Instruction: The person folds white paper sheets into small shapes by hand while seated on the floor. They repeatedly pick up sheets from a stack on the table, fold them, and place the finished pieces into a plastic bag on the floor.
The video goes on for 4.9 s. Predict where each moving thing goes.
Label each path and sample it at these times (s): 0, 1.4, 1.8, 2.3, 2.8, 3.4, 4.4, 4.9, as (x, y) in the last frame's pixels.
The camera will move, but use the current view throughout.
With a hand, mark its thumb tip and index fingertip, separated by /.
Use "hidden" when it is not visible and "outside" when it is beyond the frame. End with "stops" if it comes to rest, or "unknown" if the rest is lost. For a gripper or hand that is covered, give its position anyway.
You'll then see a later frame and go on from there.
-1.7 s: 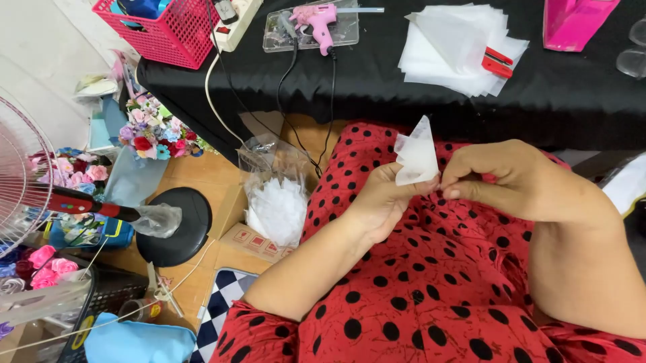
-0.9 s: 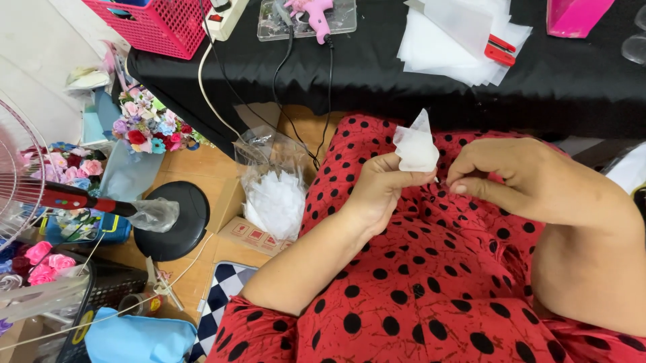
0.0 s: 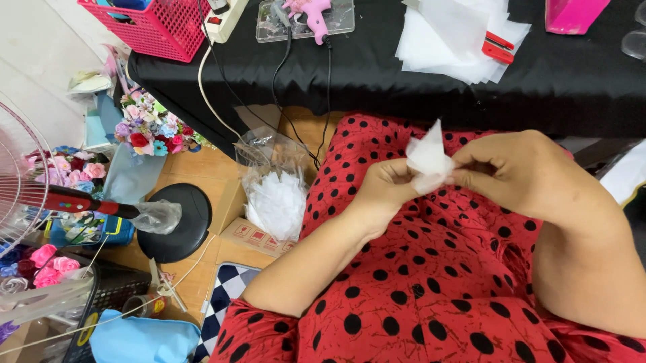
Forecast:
white folded paper flower: (429, 159) (436, 157) (434, 150) (434, 145) (443, 142) (445, 153) (420, 145) (423, 147)
left hand: (437, 181)/(437, 172) (435, 181)/(425, 154) (431, 176)/(429, 164) (434, 173)/(430, 171) (443, 188)/(435, 166) (443, 188)/(436, 180) (423, 174)/(425, 165) (423, 175)/(426, 166)
right hand: (452, 176)/(453, 183) (444, 182)/(435, 167) (442, 175)/(433, 160) (436, 167)/(441, 147) (438, 169)/(452, 143) (434, 177)/(446, 148) (441, 181)/(438, 148) (439, 179)/(432, 174)

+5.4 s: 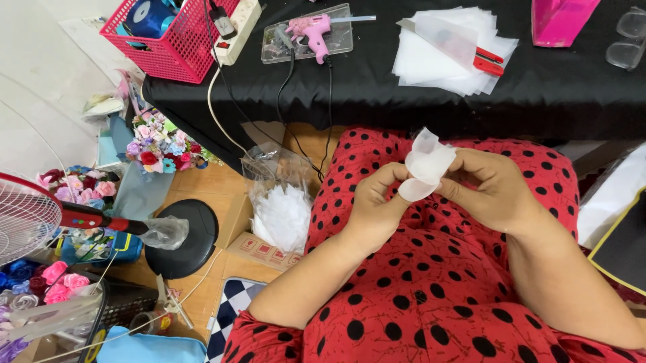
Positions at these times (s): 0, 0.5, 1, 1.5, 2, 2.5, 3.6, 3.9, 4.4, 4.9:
white folded paper flower: (427, 164) (429, 167) (423, 157) (442, 156) (456, 158) (454, 167) (442, 174) (441, 186) (443, 192) (426, 173)
left hand: (423, 185)/(423, 179) (419, 183)/(417, 173) (425, 184)/(423, 179) (432, 192)/(431, 178) (446, 213)/(438, 176) (437, 200)/(436, 185) (433, 196)/(431, 181) (428, 193)/(427, 189) (427, 191)/(431, 184) (427, 190)/(427, 175)
right hand: (433, 183)/(431, 182) (431, 185)/(424, 180) (432, 182)/(433, 181) (430, 177)/(433, 166) (433, 181)/(443, 156) (436, 193)/(446, 172) (434, 196)/(436, 184) (438, 201)/(435, 193) (435, 208)/(430, 189) (434, 188)/(434, 168)

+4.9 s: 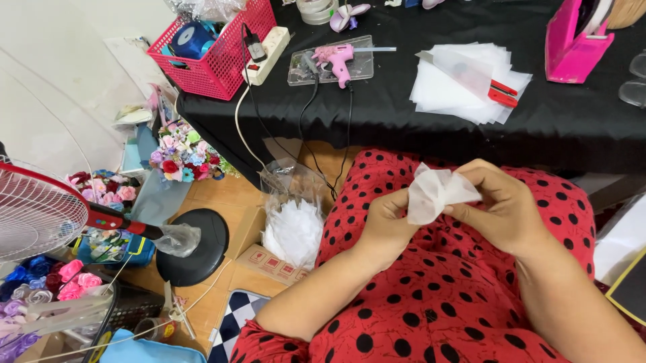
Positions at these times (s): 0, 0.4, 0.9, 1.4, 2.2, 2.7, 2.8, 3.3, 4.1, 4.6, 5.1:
white folded paper flower: (437, 194) (457, 193) (456, 189) (455, 192) (468, 205) (444, 206) (455, 207) (451, 204) (425, 200) (372, 185) (305, 195)
left hand: (438, 210)/(438, 196) (437, 233)/(452, 218) (445, 243)/(456, 211) (448, 249)/(456, 214) (450, 252)/(459, 203) (440, 225)/(444, 217) (442, 224)/(444, 216) (439, 219)/(440, 209) (416, 201)/(418, 194) (354, 187)/(351, 182) (279, 202)/(271, 181)
right hand: (444, 208)/(446, 189) (439, 223)/(468, 164) (443, 220)/(481, 149) (445, 218)/(486, 146) (445, 222)/(476, 151) (451, 213)/(486, 149) (451, 212)/(488, 151) (471, 210)/(482, 201) (438, 230)/(457, 197) (385, 219)/(396, 169) (314, 195)/(310, 192)

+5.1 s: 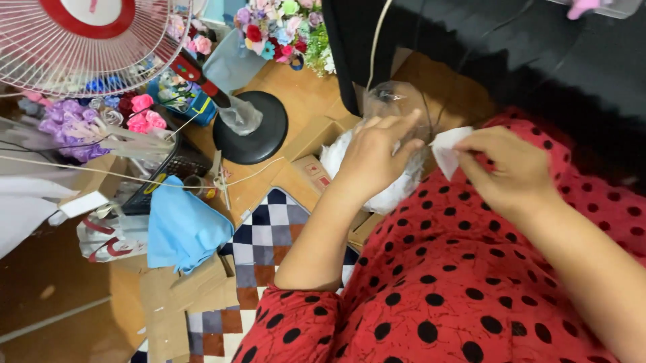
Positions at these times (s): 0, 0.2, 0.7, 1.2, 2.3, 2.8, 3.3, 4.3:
white translucent paper sheet: outside outside outside outside outside (632, 203) outside outside
left hand: (418, 144)/(419, 113) (397, 139)/(395, 117) (422, 141)/(424, 119) (502, 168)/(506, 139) (560, 188)/(566, 169) (607, 124)/outside (631, 158)/outside outside
right hand: (462, 155)/(456, 148) (416, 170)/(407, 158) (533, 136)/(530, 119) outside outside (590, 260)/(578, 241) outside outside

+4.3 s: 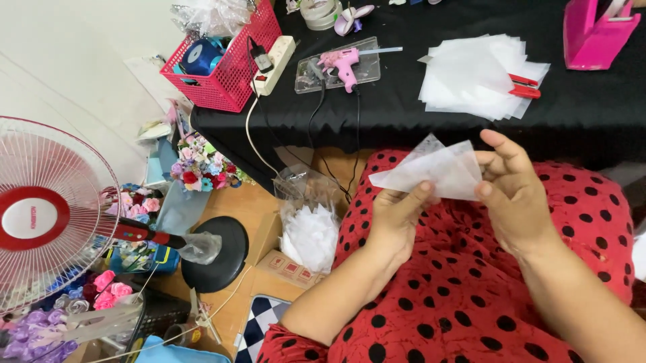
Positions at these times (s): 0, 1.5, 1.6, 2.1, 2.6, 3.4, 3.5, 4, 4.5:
white translucent paper sheet: (432, 170) (450, 191) (447, 198) (434, 208) (424, 211) (430, 190) (438, 187) (447, 190) (445, 202)
left hand: (428, 184)/(426, 175) (420, 192)/(426, 180) (421, 193)/(428, 184) (423, 193)/(431, 174) (422, 193)/(429, 178) (435, 203)/(421, 176) (432, 201)/(425, 178) (441, 202)/(431, 186) (445, 205)/(442, 193)
right hand: (479, 183)/(486, 135) (453, 197)/(463, 198) (446, 204)/(457, 191) (435, 197)/(475, 228) (437, 209)/(440, 210) (447, 207)/(454, 196) (446, 211)/(453, 195) (454, 194)/(461, 186) (452, 197)/(456, 206)

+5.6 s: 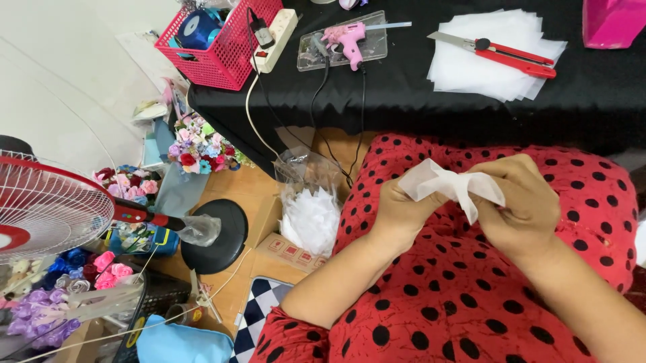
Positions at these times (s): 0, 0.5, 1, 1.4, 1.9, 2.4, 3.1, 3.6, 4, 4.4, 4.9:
white translucent paper sheet: (451, 186) (446, 178) (454, 169) (445, 182) (436, 159) (441, 170) (443, 187) (425, 166) (437, 182) (420, 160) (397, 155)
left hand: (450, 191)/(446, 182) (452, 189)/(447, 175) (457, 193)/(456, 189) (446, 189)/(442, 175) (444, 181)/(444, 164) (459, 192)/(456, 176) (462, 204)/(458, 191) (447, 182)/(443, 173) (449, 193)/(448, 181) (436, 180)/(432, 169) (413, 170)/(411, 158)
right hand: (472, 179)/(469, 192) (462, 180)/(465, 182) (468, 179)/(467, 177) (464, 180)/(459, 177) (456, 175)/(461, 178) (476, 175)/(465, 180) (465, 201)/(458, 197) (458, 179)/(458, 178) (463, 194)/(453, 193) (457, 176)/(446, 171) outside

